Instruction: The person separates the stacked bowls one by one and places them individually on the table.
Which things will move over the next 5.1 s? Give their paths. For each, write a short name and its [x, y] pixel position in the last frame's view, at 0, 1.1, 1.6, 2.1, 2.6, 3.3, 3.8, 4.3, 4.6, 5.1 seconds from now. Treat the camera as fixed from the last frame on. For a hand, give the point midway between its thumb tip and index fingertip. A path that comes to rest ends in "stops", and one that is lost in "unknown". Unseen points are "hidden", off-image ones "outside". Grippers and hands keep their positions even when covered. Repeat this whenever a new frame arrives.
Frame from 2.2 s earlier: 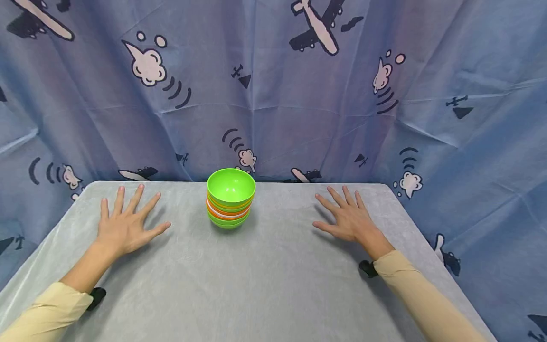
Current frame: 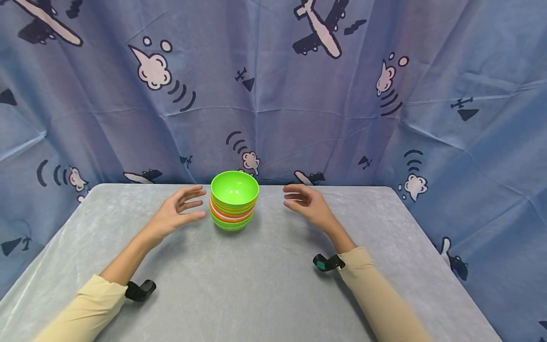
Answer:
green plastic bowl: [235, 190] [235, 190] [235, 189] [235, 189] [235, 189] [236, 188] [243, 180] [258, 172] [272, 173] [282, 174]
left hand: [213, 199] [230, 192] stops
right hand: [294, 195] [263, 188] [252, 186] [251, 187] [251, 187] [251, 185] [259, 177] [276, 170] [287, 171] [297, 174]

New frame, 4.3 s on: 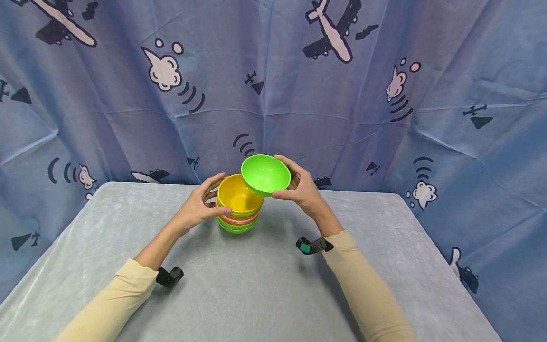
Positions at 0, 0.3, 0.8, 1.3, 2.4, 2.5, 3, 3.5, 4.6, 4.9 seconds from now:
green plastic bowl: [266, 175] [278, 176] [289, 178] [288, 186] [284, 195] [284, 195] [285, 196] stops
right hand: [283, 173] [295, 175] [304, 178] [304, 185] [301, 193] [302, 194] [303, 194] [313, 188] [284, 180] [276, 182]

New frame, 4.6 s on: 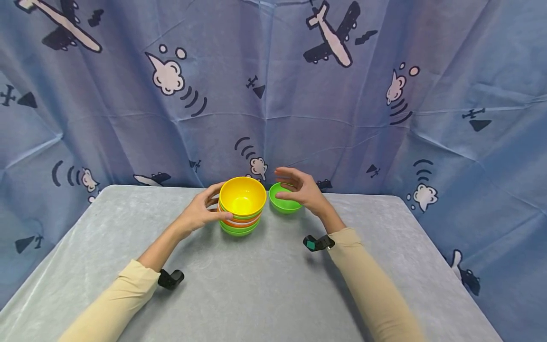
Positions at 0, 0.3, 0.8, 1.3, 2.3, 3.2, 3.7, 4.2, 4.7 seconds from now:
yellow plastic bowl: [243, 197] [243, 197] [243, 197] [243, 197] [247, 192] [274, 178] [299, 180] [323, 183] [330, 193]
right hand: [285, 182] [277, 184] [265, 188] [259, 192] [261, 189] [286, 175] [312, 178] [335, 181] [342, 190]

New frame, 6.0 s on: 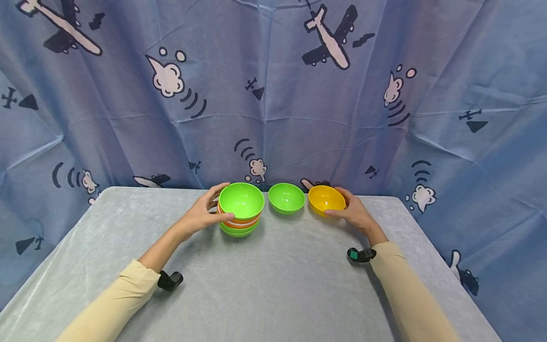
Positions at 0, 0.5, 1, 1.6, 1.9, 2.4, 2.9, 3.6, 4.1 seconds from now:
right hand: [339, 199] [342, 198] [349, 193] [342, 189] [333, 188] [323, 189] [310, 190] [286, 192] [273, 196]

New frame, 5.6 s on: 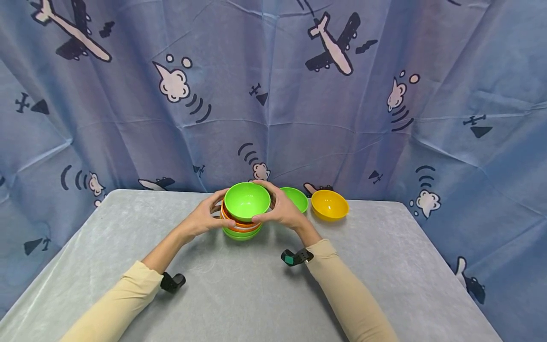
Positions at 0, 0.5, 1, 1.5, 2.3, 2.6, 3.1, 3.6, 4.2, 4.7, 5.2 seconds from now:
green plastic bowl: [247, 201] [260, 194] [274, 190] [287, 192] [317, 194] [333, 194] [363, 196] [374, 200] [370, 209] [372, 210] [368, 212]
right hand: [262, 199] [274, 191] [288, 188] [301, 190] [331, 192] [348, 192] [378, 194] [388, 199] [383, 207] [383, 210] [394, 205]

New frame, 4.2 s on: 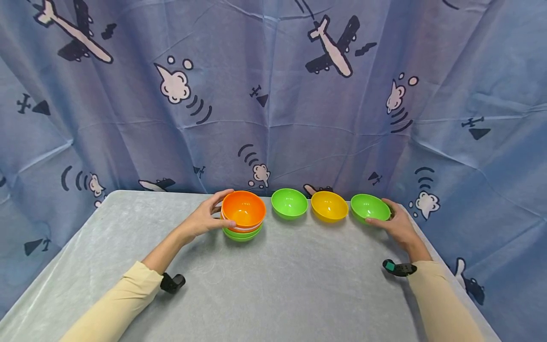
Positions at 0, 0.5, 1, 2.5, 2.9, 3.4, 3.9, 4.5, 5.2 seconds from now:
right hand: [383, 208] [383, 211] [393, 206] [350, 193] [334, 192] [316, 194] [301, 198] [285, 201] [266, 206]

